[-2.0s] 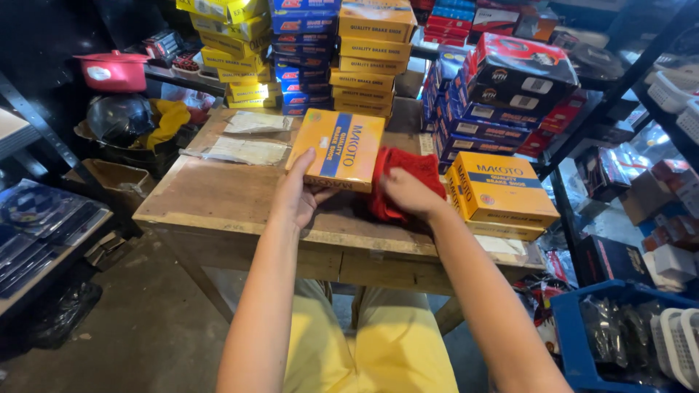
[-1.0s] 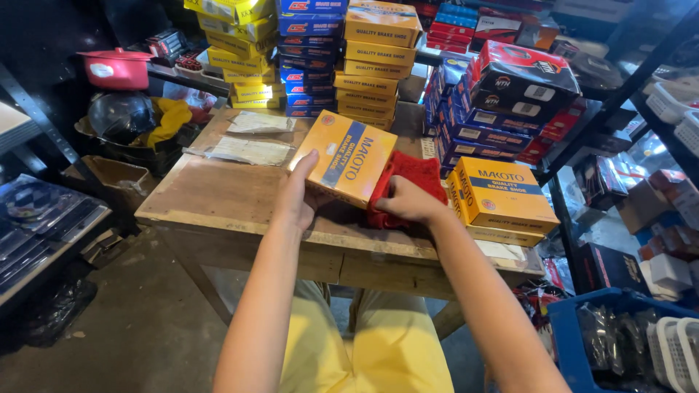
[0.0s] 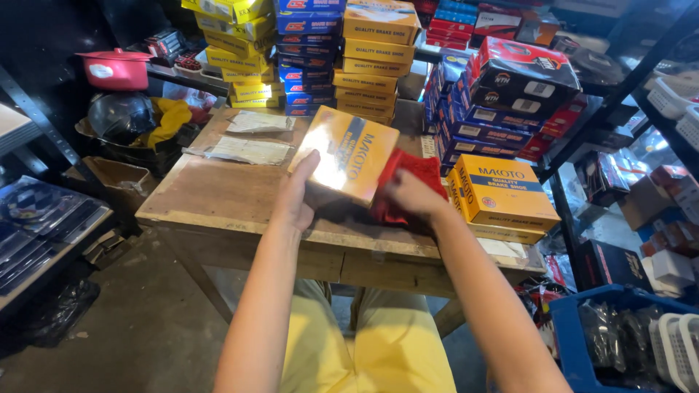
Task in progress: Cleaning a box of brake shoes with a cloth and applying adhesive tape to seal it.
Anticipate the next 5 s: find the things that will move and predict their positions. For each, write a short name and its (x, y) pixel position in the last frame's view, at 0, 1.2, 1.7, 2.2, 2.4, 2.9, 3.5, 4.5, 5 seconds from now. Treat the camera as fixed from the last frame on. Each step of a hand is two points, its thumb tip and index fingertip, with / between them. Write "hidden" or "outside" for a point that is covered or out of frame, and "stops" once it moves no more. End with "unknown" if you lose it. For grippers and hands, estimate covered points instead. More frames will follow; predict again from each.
yellow Makoto brake shoe box: (345, 154) (347, 153) (337, 150) (331, 163) (335, 158) (356, 162) (361, 165) (367, 156) (366, 154)
red cloth: (410, 186) (412, 187) (401, 172) (398, 177) (401, 178) (409, 183) (413, 170) (407, 181) (399, 184)
left hand: (317, 150)/(316, 154) (323, 148)/(323, 158) (325, 150)/(305, 149) (343, 182)/(338, 143) (341, 182)/(347, 150) (361, 185)/(357, 155) (354, 192)/(361, 161) (360, 186)/(360, 153) (354, 185)/(352, 152)
right hand: (381, 188)/(379, 193) (380, 182)/(376, 188) (423, 136)/(391, 142) (397, 141)/(374, 147) (380, 148)/(382, 151) (363, 156)/(366, 174) (398, 133)/(415, 142) (385, 149)/(409, 145) (380, 145)/(400, 134)

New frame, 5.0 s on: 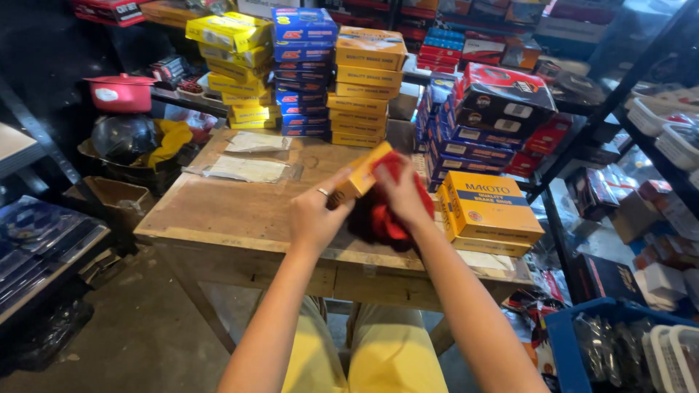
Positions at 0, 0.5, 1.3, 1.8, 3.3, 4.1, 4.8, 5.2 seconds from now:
yellow Makoto brake shoe box: (360, 175) (358, 183) (360, 180) (363, 178) (341, 174) (343, 161) (345, 175) (343, 179)
red cloth: (393, 202) (405, 189) (394, 205) (394, 208) (408, 201) (399, 199) (409, 186) (407, 205)
left hand: (349, 204)/(348, 173) (353, 212)/(358, 182) (351, 207)/(355, 177) (348, 207)/(354, 176) (333, 172)/(324, 154) (331, 176)/(332, 160) (334, 175)/(332, 157) (325, 170)/(325, 154)
right hand: (374, 166)/(393, 155) (392, 159)/(402, 166) (370, 169)/(384, 177) (374, 172)/(386, 181) (347, 183)/(378, 133) (333, 188)/(351, 140) (390, 129)/(423, 106) (376, 161)/(407, 125)

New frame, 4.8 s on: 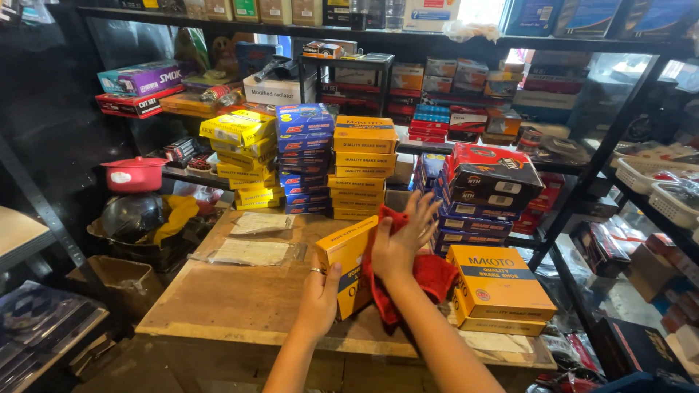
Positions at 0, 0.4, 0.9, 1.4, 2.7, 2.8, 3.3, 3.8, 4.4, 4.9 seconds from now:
yellow Makoto brake shoe box: (348, 262) (347, 265) (342, 267) (340, 271) (360, 267) (355, 265) (318, 249) (350, 252) (350, 260) (346, 249)
red cloth: (413, 273) (413, 291) (411, 292) (420, 293) (422, 290) (424, 288) (416, 296) stops
left hand: (337, 264)/(335, 243) (329, 258)/(328, 240) (330, 253)/(322, 243) (326, 258)/(327, 255) (354, 273)/(351, 252) (351, 272)/(348, 255) (282, 255)/(276, 252) (293, 252)/(302, 250) (338, 253)/(310, 247) (325, 261)/(313, 249)
right hand: (388, 217)/(419, 192) (378, 245)/(405, 209) (367, 253)/(394, 216) (351, 257)/(357, 221) (388, 238)/(407, 211) (387, 235)/(395, 221) (354, 269)/(354, 258) (378, 257)/(377, 229) (356, 269)/(393, 232) (347, 294)/(348, 255)

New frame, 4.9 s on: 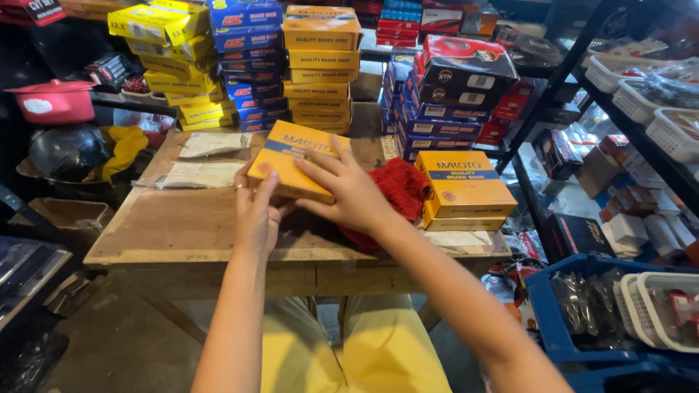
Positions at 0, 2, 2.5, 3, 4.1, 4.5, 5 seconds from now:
yellow Makoto brake shoe box: (297, 159) hidden (495, 187) stops
yellow Makoto brake shoe box with loose flap: (322, 26) hidden hidden (352, 135) (293, 179) (293, 183) (295, 196)
red cloth: (391, 199) (391, 199) (391, 199) (391, 199) (404, 204) (406, 205) (391, 207)

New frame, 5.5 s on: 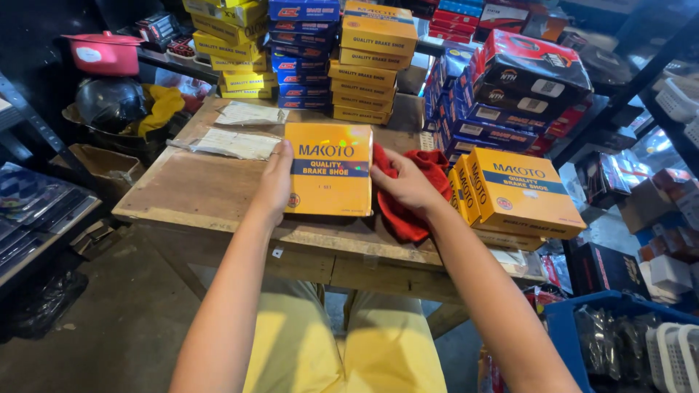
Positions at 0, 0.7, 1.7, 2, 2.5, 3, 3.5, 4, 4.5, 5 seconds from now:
yellow Makoto brake shoe box with loose flap: (328, 170) (334, 172) (329, 169) (333, 164) (335, 156) (320, 127) (338, 166) (339, 174) (323, 154) (321, 153)
red cloth: (415, 191) (413, 190) (417, 191) (400, 186) (390, 185) (373, 157) (427, 187) stops
left hand: (291, 136)/(290, 143) (299, 140)/(296, 143) (306, 142)/(308, 149) (295, 141)/(308, 149) (275, 141)/(295, 141) (261, 136)/(294, 137) (291, 139)/(309, 142) (295, 135)/(320, 154) (272, 137)/(298, 146) (268, 138)/(292, 145)
right hand: (365, 170)/(361, 157) (352, 238)/(347, 178) (353, 167)/(351, 131) (361, 213)/(343, 182) (331, 201)/(304, 181) (297, 180)/(276, 150) (380, 178)/(358, 165) (381, 188)/(368, 173) (359, 204)/(378, 139) (364, 190)/(379, 144)

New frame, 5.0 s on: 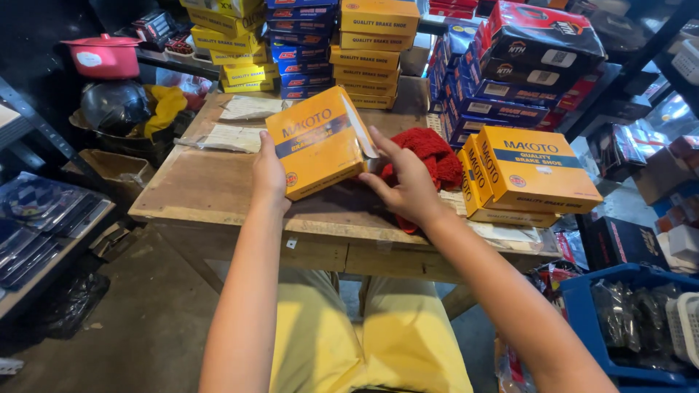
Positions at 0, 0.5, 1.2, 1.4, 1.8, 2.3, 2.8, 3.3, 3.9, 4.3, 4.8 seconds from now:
yellow Makoto brake shoe box with loose flap: (318, 142) (316, 140) (317, 141) (321, 144) (324, 143) (320, 140) (324, 143) (341, 145) (339, 149) stops
left hand: (264, 129)/(290, 136) (267, 127)/(294, 138) (266, 127)/(296, 138) (275, 128)/(302, 137) (280, 123)/(298, 130) (311, 115)/(288, 122) (318, 128)/(298, 128) (378, 175)/(355, 136) (368, 154)/(358, 130) (376, 163)/(365, 135) (362, 148)/(354, 139)
right hand: (363, 177)/(376, 129) (367, 165)/(367, 141) (372, 176)/(370, 164) (367, 174)/(371, 164) (368, 172)/(380, 132) (362, 184)/(371, 137) (362, 184)/(376, 148) (380, 166)/(390, 144) (383, 169)/(402, 133) (382, 164)/(374, 133) (382, 183)/(377, 144)

